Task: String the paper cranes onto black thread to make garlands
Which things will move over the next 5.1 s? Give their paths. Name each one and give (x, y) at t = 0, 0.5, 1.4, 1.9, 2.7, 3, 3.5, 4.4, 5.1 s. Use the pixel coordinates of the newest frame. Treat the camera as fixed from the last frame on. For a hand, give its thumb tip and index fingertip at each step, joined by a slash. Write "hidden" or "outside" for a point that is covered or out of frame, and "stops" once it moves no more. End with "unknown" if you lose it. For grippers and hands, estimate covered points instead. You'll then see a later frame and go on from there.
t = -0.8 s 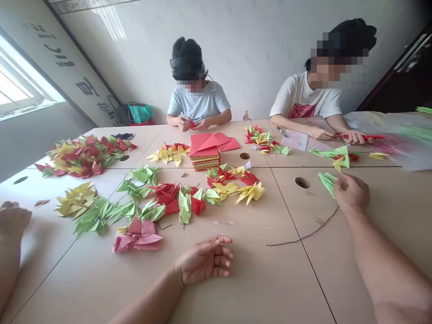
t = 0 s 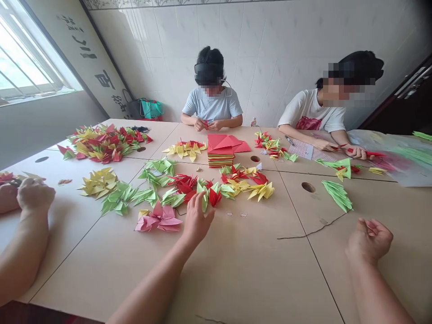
green crane garland: (204, 196) (204, 192) (221, 237) (217, 231) (213, 245) (211, 252) (220, 246) (222, 247) (223, 253)
small red paper crane bunch: (215, 197) (215, 197) (235, 250) (234, 255) (262, 213) (255, 208) stops
left hand: (214, 211)/(208, 194) (206, 204)/(203, 185) (205, 242)/(206, 228) (199, 232)/(200, 222) (196, 246)/(197, 232) (201, 262)/(199, 235) (198, 255)/(201, 234) (208, 255)/(205, 230) (208, 263)/(208, 235)
right hand: (360, 217)/(370, 217) (355, 215)/(365, 215) (293, 220)/(293, 210) (240, 253)/(231, 245) (264, 227)/(265, 213) (238, 228)/(237, 215) (263, 236)/(261, 235) (249, 248)/(245, 255) (233, 252)/(229, 259)

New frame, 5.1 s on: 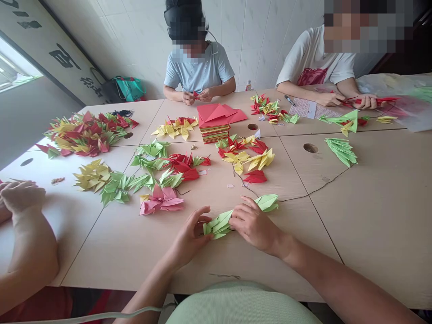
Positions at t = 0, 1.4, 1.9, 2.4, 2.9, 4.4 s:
green crane garland: (226, 222) (241, 219) (235, 228) (233, 230) (228, 227) (232, 226)
left hand: (213, 234)/(209, 209) (218, 234)/(225, 221) (217, 235)/(225, 222) (217, 237)/(224, 222) (182, 189)/(180, 176) unknown
right hand: (235, 220)/(232, 228) (261, 214)/(258, 205) (241, 225)/(240, 223) (246, 225)/(240, 228) (256, 204)/(252, 197) (257, 197)/(253, 197)

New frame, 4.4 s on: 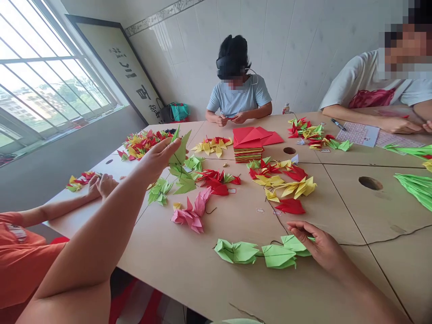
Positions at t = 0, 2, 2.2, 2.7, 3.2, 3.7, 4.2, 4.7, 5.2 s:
green crane garland: (261, 252) (257, 255) (257, 255) (257, 255) (257, 255) (257, 255) (257, 255) (269, 232) (266, 229)
green crane garland: hidden (177, 153) (180, 152) (193, 150) (235, 180) (234, 240) (257, 290) (246, 263) (245, 262)
right hand: (292, 228)/(286, 227) (290, 227)/(286, 227) (290, 227)/(286, 227) (290, 226)/(286, 225) (244, 236)/(241, 207) (309, 289)/(295, 286) (318, 296)/(303, 281) (300, 276)/(284, 253) (333, 289)/(317, 278)

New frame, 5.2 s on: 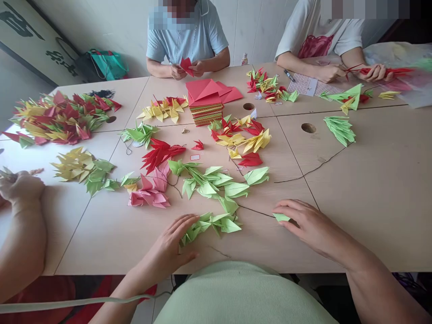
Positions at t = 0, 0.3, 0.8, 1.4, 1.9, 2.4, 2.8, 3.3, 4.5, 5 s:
green crane garland: (213, 222) (214, 222) (218, 220) (223, 223) (219, 225) (220, 225) (217, 228) (218, 225) (232, 223) (232, 224)
green crane garland: (101, 176) (101, 176) (101, 176) (101, 176) (101, 176) (101, 176) (101, 176) (101, 176) (118, 182) (118, 201)
left hand: (196, 249)/(201, 218) (194, 239)/(201, 217) (193, 235)/(201, 216) (190, 236)/(201, 215) (194, 237)/(203, 212) (199, 236)/(206, 212) (201, 238)/(207, 212) (207, 242)/(210, 215) (115, 166)/(121, 172) unknown
right hand: (280, 218)/(270, 213) (237, 216)/(226, 203) (260, 215)/(251, 207) (248, 230)/(234, 228) (229, 238)/(224, 226) (228, 232)/(224, 227) (216, 234)/(213, 231) (220, 226)/(216, 237) (236, 228)/(229, 226) (241, 227)/(234, 223)

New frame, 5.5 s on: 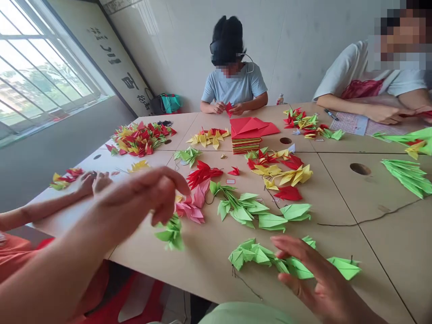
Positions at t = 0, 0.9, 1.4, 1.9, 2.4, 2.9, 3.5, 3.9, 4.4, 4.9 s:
green crane garland: (268, 217) (268, 217) (268, 217) (268, 217) (268, 217) (268, 217) (263, 206) (264, 188) (261, 191) (261, 191)
green crane garland: (236, 199) (236, 199) (236, 199) (236, 199) (236, 199) (236, 199) (236, 199) (236, 179) stops
green crane garland: (277, 258) (277, 258) (277, 258) (277, 258) (281, 252) (279, 243) (274, 235) (267, 219) (273, 219) (273, 219)
green crane garland: (171, 232) (213, 249) (215, 246) (218, 247) (254, 272) (248, 266) (242, 259) (242, 259) (249, 255) (238, 223)
thin wire threading needle: (250, 288) (250, 288) (250, 288) (250, 288) (250, 288) (250, 288) (250, 288) (250, 288) (250, 279) (251, 270)
left hand: (162, 184)/(178, 192) (283, 309)/(292, 312) (283, 289)/(288, 305) (274, 308)/(284, 297) (259, 249)/(264, 238) (249, 233)/(254, 222) (242, 214)/(255, 211) (245, 201)/(255, 197) (238, 282)/(254, 251) (225, 233)/(239, 222)
right hand: (282, 274)/(274, 244) (319, 304)/outside (294, 304)/(291, 317) outside outside unknown

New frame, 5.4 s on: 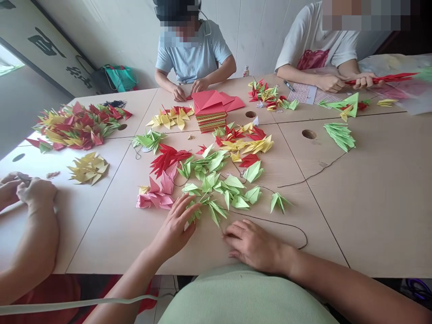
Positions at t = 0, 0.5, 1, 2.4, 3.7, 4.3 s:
green crane garland: (205, 202) (205, 203) (203, 201) (203, 203) (197, 225) (199, 232)
thin wire threading needle: (223, 234) (241, 240) (237, 240) (284, 162) (271, 159) (271, 159)
left hand: (192, 219)/(202, 206) (197, 217)/(202, 202) (195, 214)/(199, 202) (195, 212)/(194, 193) (179, 243)/(189, 233) (182, 240)/(189, 236)
right hand: (230, 254)/(224, 243) (259, 241)/(250, 246) (259, 240)/(249, 245) (283, 181)/(281, 183) (232, 229)/(225, 217) (232, 224)/(230, 229)

